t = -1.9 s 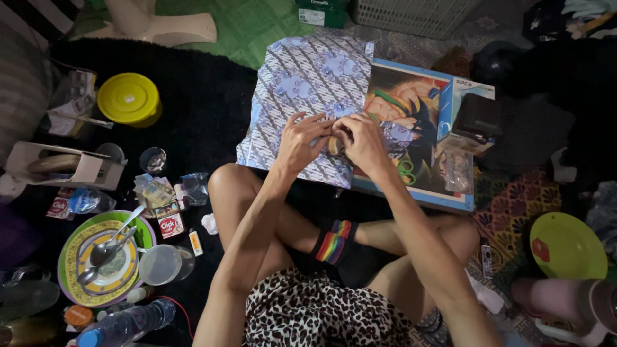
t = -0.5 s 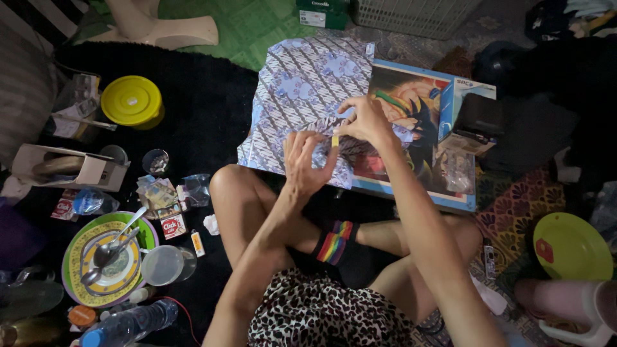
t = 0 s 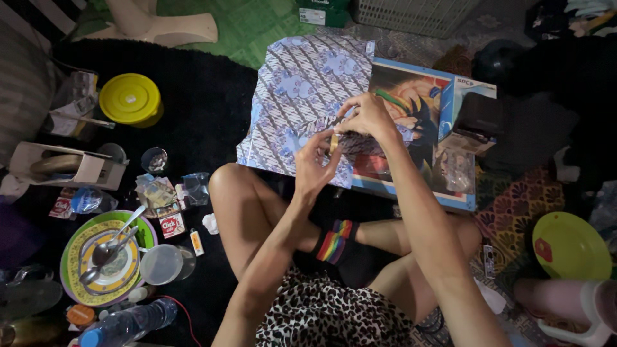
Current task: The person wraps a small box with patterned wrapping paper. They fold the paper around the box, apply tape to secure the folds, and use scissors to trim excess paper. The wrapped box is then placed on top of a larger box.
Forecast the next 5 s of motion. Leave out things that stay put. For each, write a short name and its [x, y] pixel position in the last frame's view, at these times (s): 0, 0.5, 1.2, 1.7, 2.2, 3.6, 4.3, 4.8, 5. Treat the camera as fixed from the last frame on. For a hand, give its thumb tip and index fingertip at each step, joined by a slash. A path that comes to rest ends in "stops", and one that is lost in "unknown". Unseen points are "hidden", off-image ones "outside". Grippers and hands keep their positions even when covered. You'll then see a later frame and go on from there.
small roll of clear tape: [334, 143] [335, 140] [332, 141] [334, 141] [335, 140] [336, 144] [337, 156] [351, 166] [349, 165]
green-handled scissors: [398, 172] [398, 172] [398, 172] [395, 173] [395, 182] [363, 144] [387, 166] [385, 172] hidden
left hand: [339, 147]/[332, 130] [338, 144]/[335, 132] [337, 146]/[332, 131] [335, 147]/[331, 129] [339, 147]/[335, 129] [339, 152]/[338, 131] [341, 161]/[342, 136] [354, 172]/[352, 167] [332, 146]/[333, 137]
right hand: [339, 130]/[341, 117] [341, 129]/[342, 117] [355, 132]/[360, 128] [410, 175]/[401, 163] [402, 187]/[392, 173] [371, 149]/[370, 142] [399, 169]/[389, 158] [400, 172]/[386, 163] [369, 158]/[376, 147]

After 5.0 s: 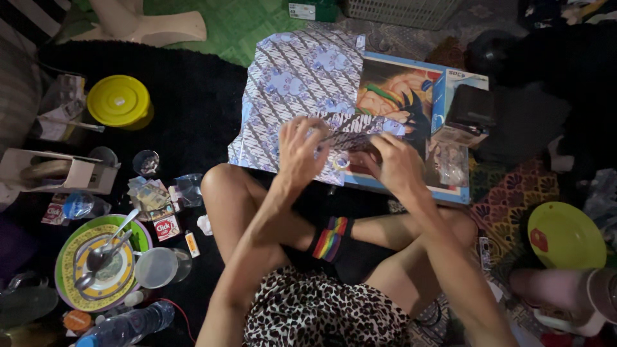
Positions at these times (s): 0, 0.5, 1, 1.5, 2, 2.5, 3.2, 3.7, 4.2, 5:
left hand: [324, 143]/[325, 134] [322, 133]/[330, 125] [325, 134]/[331, 125] [322, 135]/[330, 123] [318, 136]/[329, 124] [328, 134]/[329, 124] [330, 129]/[332, 117] [328, 131]/[331, 117] [330, 139]/[330, 123] [295, 124]/[303, 113]
right hand: [362, 155]/[368, 143] [340, 138]/[338, 125] [338, 138]/[338, 126] [337, 141]/[332, 131] [337, 144]/[328, 132] [332, 148]/[334, 138] [373, 136]/[371, 125] [370, 139]/[368, 129] [373, 142]/[382, 113] [384, 134]/[388, 111]

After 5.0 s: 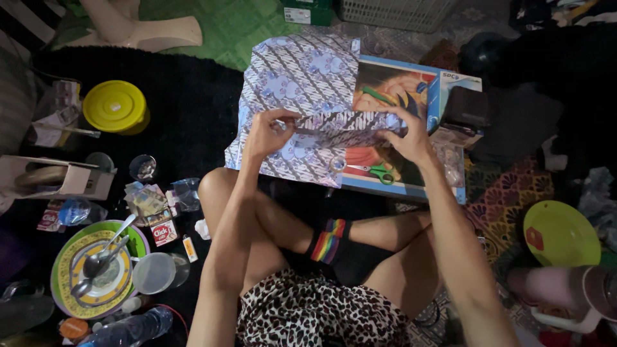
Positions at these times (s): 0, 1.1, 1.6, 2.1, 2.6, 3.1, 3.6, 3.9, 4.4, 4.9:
small box wrapped in blue patterned paper: [341, 125] [348, 128] [356, 123] [341, 128] [332, 132] stops
small roll of clear tape: [337, 165] [380, 154] hidden hidden hidden hidden hidden hidden hidden [383, 158]
green-handled scissors: [375, 171] [415, 149] stops
left hand: [289, 125]/[297, 115] [378, 162]/[384, 153] [329, 129]/[340, 111] [319, 124]/[321, 107] [325, 144]/[314, 123] [321, 151]/[312, 136] [323, 151]/[310, 144] [325, 154]/[312, 143] [320, 162]/[309, 135] [320, 156]/[307, 150]
right hand: [378, 134]/[381, 111] [413, 155]/[421, 143] [360, 122]/[354, 130] [362, 128]/[358, 124] [347, 128]/[352, 121] [348, 152]/[357, 134] [346, 154]/[357, 137] [342, 162]/[355, 136] [346, 160]/[358, 145] [347, 154]/[355, 152]

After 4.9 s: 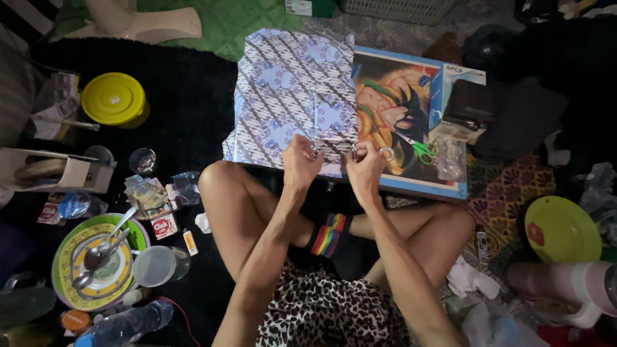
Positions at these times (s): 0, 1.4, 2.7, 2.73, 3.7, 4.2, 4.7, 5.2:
left hand: [322, 151]/[309, 146] [323, 160]/[326, 156] [320, 160]/[324, 155] [318, 162]/[323, 155] [321, 166]/[330, 153] [320, 168]/[328, 159] [322, 162]/[326, 156] [328, 159]/[329, 147]
right hand: [349, 150]/[357, 148] [356, 158]/[352, 153] [352, 159]/[351, 150] [352, 158]/[351, 150] [351, 162]/[346, 148] [356, 164]/[345, 149] [353, 172]/[340, 162] [352, 175]/[342, 159]

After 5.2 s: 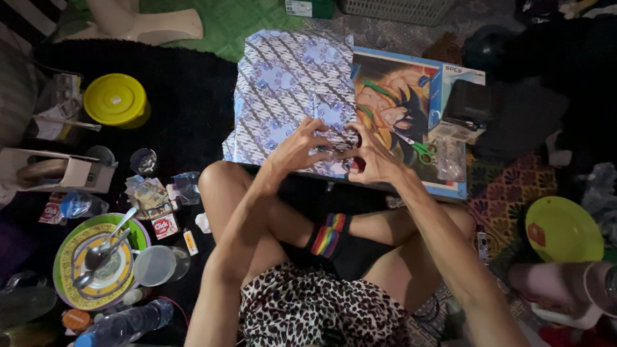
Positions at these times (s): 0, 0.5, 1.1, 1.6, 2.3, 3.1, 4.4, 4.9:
left hand: [328, 159]/[329, 148] [327, 151]/[326, 147] [330, 150]/[331, 133] [329, 151]/[331, 138] [326, 153]/[330, 139] [334, 151]/[329, 140] [333, 160]/[332, 133] [336, 167]/[333, 133]
right hand: [352, 175]/[341, 160] [345, 178]/[344, 160] [339, 171]/[349, 152] [337, 164]/[339, 156] [334, 165]/[341, 157] [358, 163]/[352, 156] [343, 155]/[346, 150] [340, 156]/[344, 149]

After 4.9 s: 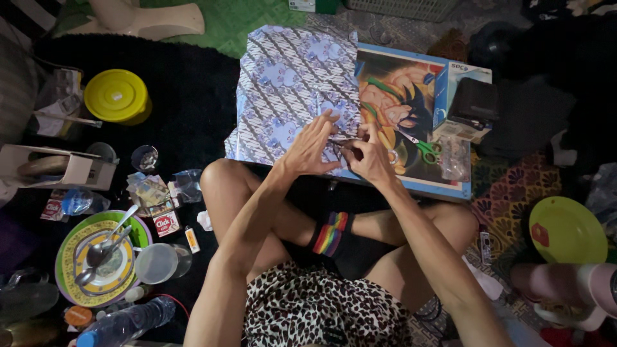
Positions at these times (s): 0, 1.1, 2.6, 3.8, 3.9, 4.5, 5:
left hand: [339, 164]/[336, 130] [336, 162]/[334, 133] [339, 171]/[334, 164] [340, 170]/[337, 168] [340, 170]/[336, 167] [337, 169]/[336, 162] [337, 167]/[340, 157]
right hand: [342, 152]/[347, 146] [341, 150]/[358, 122] [340, 144]/[354, 120] stops

